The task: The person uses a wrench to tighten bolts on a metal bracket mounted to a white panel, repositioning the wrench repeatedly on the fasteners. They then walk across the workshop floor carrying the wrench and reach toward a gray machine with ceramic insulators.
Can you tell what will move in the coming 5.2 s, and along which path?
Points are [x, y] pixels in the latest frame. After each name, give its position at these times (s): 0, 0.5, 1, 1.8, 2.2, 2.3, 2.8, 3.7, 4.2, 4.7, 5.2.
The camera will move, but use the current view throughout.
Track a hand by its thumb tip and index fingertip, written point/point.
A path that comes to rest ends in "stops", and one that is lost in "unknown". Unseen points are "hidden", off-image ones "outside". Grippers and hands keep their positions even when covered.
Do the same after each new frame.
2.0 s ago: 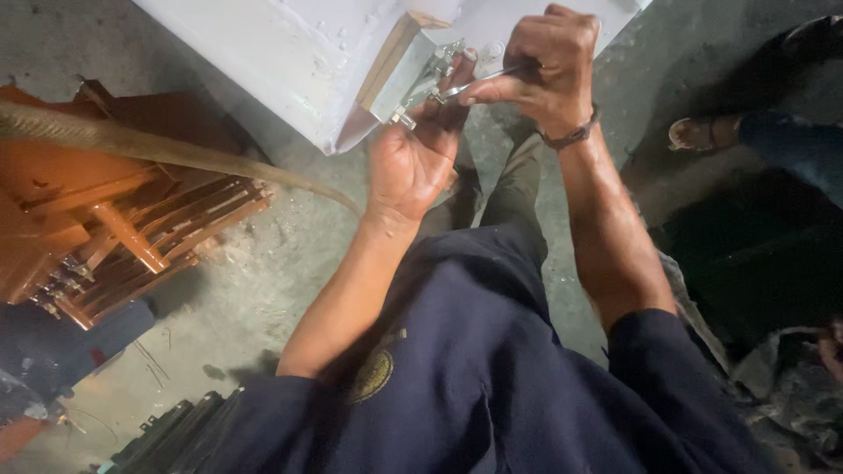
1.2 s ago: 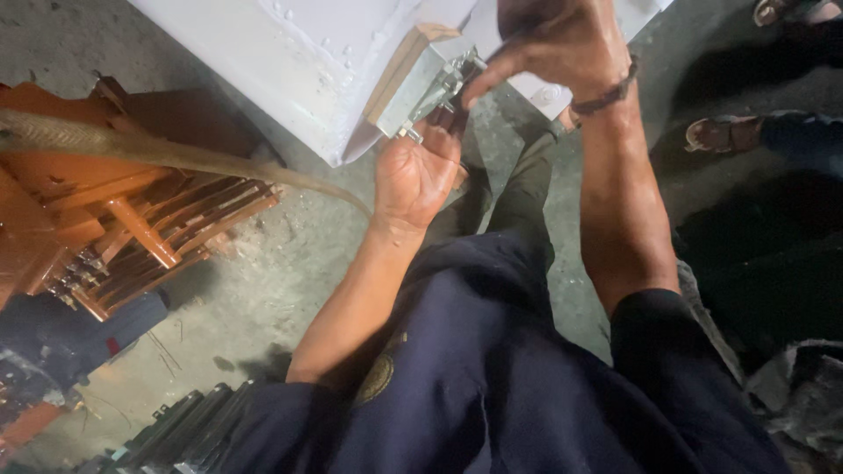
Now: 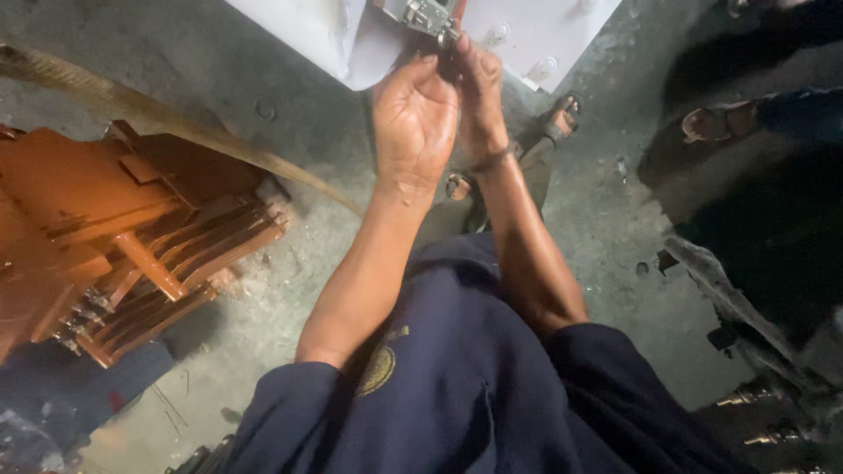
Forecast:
silver metal wrench: [448, 47] [478, 18] [445, 13] [433, 23] [468, 19] outside outside [424, 18] [427, 33] outside outside
left hand: [422, 54]/[422, 42] [405, 41]/[422, 19] [385, 52]/[412, 10] [406, 39]/outside [399, 55]/[419, 15] [394, 64]/[402, 18] [394, 78]/[402, 53] [387, 52]/[388, 11] [378, 35]/outside [367, 54]/[368, 17] [371, 33]/[389, 11]
right hand: [461, 39]/[445, 60] [454, 33]/[496, 29] [423, 33]/[459, 16] [449, 37]/[422, 42] [457, 33]/[496, 24] [463, 20]/outside [467, 23]/outside [417, 6]/[434, 29] [425, 27]/[441, 60] outside outside

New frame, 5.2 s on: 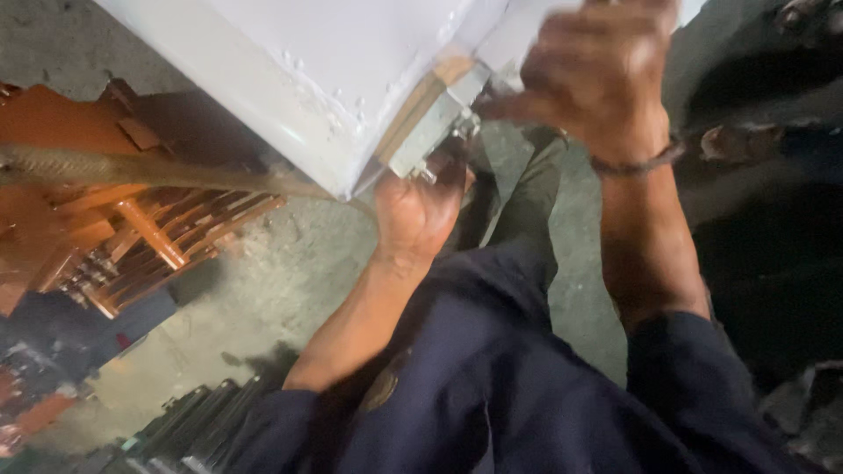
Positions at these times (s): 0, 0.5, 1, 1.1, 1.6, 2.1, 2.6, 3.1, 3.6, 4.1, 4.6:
silver metal wrench: [516, 90] [520, 80] [496, 85] [538, 73] [552, 18] [545, 19] [528, 43] [516, 57] [544, 9] [532, 15] [513, 40]
left hand: [414, 146]/[431, 123] [437, 155]/[443, 118] [440, 147]/[452, 98] [442, 151]/[453, 102] [446, 155]/[438, 94] [444, 158]/[444, 117] [430, 131]/[444, 93] [428, 130]/[441, 98] [438, 150]/[428, 86] stops
right hand: [490, 107]/[536, 70] [485, 107]/[532, 71] [469, 108]/[509, 86] [532, 94]/[573, 61] [550, 34]/outside [544, 46]/[574, 6] [516, 34]/[553, 0] outside [518, 53]/outside [496, 64]/[544, 10] [479, 61]/[519, 43]

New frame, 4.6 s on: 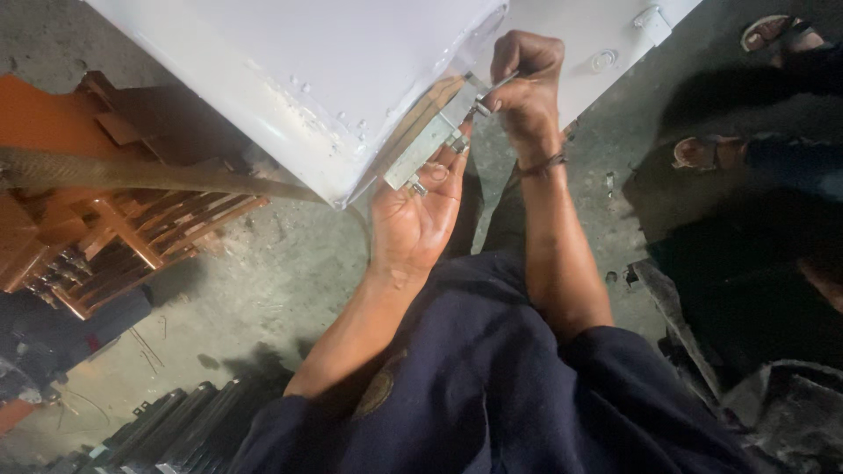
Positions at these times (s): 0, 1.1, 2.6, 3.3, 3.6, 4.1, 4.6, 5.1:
silver metal wrench: [506, 80] [503, 100] [528, 104] [492, 120] [468, 126] [539, 108] [531, 100] [524, 101]
left hand: [439, 179]/[435, 125] [453, 179]/[453, 114] [447, 177]/[442, 156] [449, 174]/[449, 110] [443, 165]/[433, 109] [437, 171]/[434, 111] [442, 170]/[438, 109] [439, 179]/[439, 133]
right hand: [476, 98]/[510, 81] [509, 98]/[513, 80] [503, 143]/[558, 98] [480, 124]/[468, 122] [480, 137]/[450, 119] [507, 137]/[566, 106] [499, 136]/[557, 87] [499, 133]/[545, 86]

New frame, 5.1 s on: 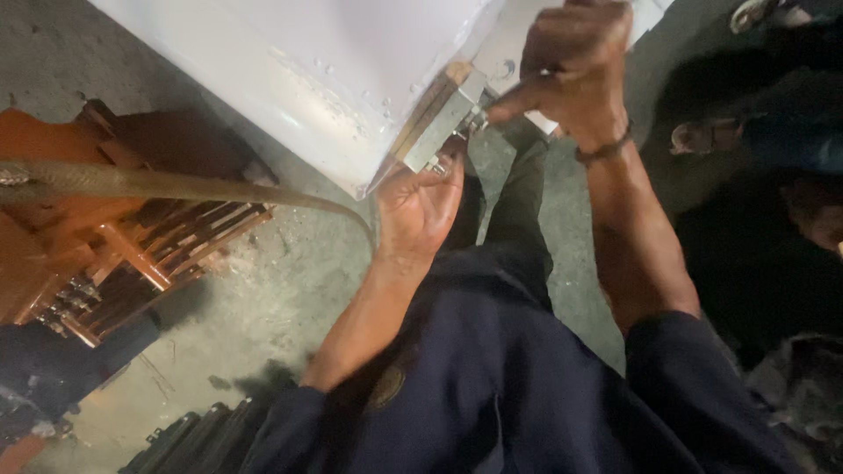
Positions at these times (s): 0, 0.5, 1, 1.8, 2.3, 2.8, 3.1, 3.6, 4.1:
silver metal wrench: [514, 92] [485, 100] [465, 117] [529, 124] [583, 76] [532, 46] [530, 35] stops
left hand: [435, 177]/[431, 130] [435, 175]/[434, 140] [436, 162]/[437, 143] [442, 169]/[455, 89] [438, 169]/[446, 96] [440, 160]/[451, 116] [436, 165]/[443, 128] [439, 171]/[436, 118] [445, 172]/[453, 119]
right hand: [491, 126]/[533, 76] [463, 108]/[497, 94] [466, 120]/[450, 123] [534, 125]/[539, 148] [566, 76]/[597, 82] [539, 44]/[563, 18] [540, 36]/[559, 8] [514, 69]/[572, 22] [516, 58]/[552, 30]

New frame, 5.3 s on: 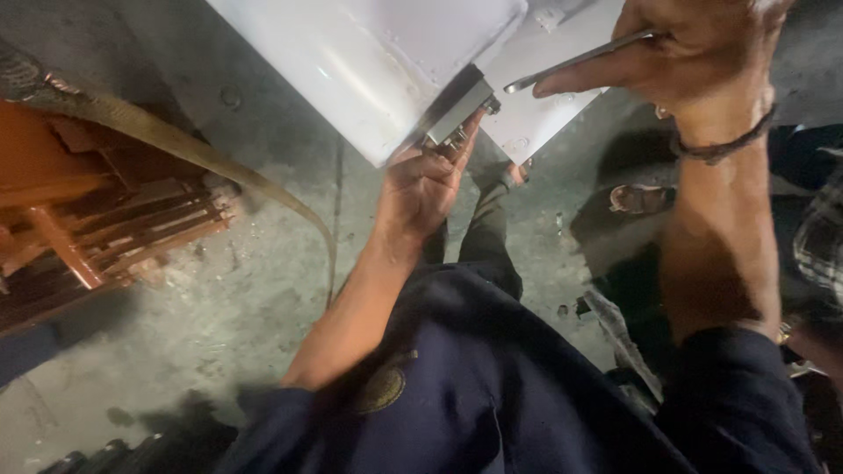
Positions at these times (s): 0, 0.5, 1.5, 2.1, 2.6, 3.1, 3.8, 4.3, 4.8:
silver metal wrench: [580, 59] [587, 57] [636, 13] [586, 105] [573, 98] [673, 67] [612, 66] [605, 77] [592, 120]
left hand: [444, 173]/[450, 96] [464, 155]/[466, 119] [482, 150]/[479, 101] [480, 151]/[482, 93] [484, 147]/[486, 92] [531, 135]/[563, 112] [515, 122]/[535, 121] [516, 120]/[536, 117] [483, 155]/[507, 140]
right hand: [573, 82]/[638, 55] [603, 71]/[669, 11] [647, 44]/[624, 7] [565, 85]/[584, 123] [551, 89]/[580, 124] [674, 102]/[721, 61] [592, 90]/[629, 61] [583, 76]/[620, 83] [560, 133]/[624, 122]

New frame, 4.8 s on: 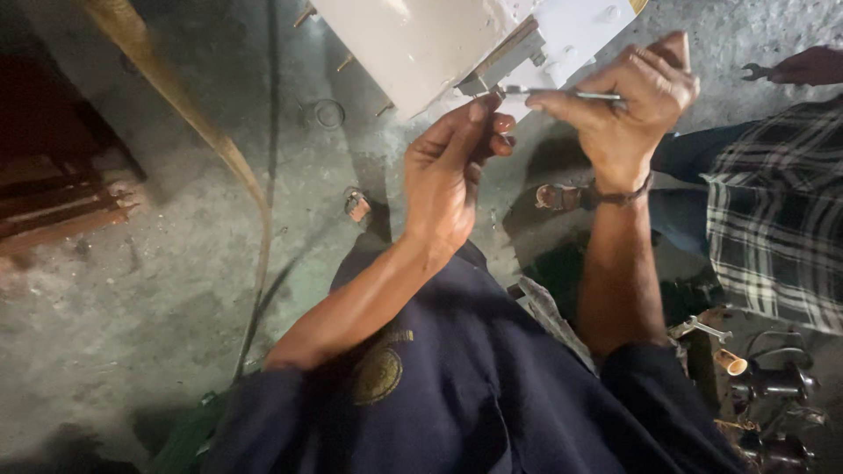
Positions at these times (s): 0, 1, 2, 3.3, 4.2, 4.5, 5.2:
silver metal wrench: [564, 93] [567, 79] [624, 81] [622, 54] [631, 56] [614, 68] [621, 77]
left hand: [474, 116]/[494, 105] [494, 108]/[507, 108] [520, 102]/[542, 82] [545, 106]/[557, 101] [539, 97]/[554, 93] [538, 99]/[552, 97] [537, 103]/[545, 95]
right hand: [537, 104]/[589, 98] [527, 96]/[605, 78] [611, 77]/[648, 95] [606, 86]/[696, 32] [619, 77]/[712, 44] [613, 101]/[707, 59] [596, 94]/[691, 61]

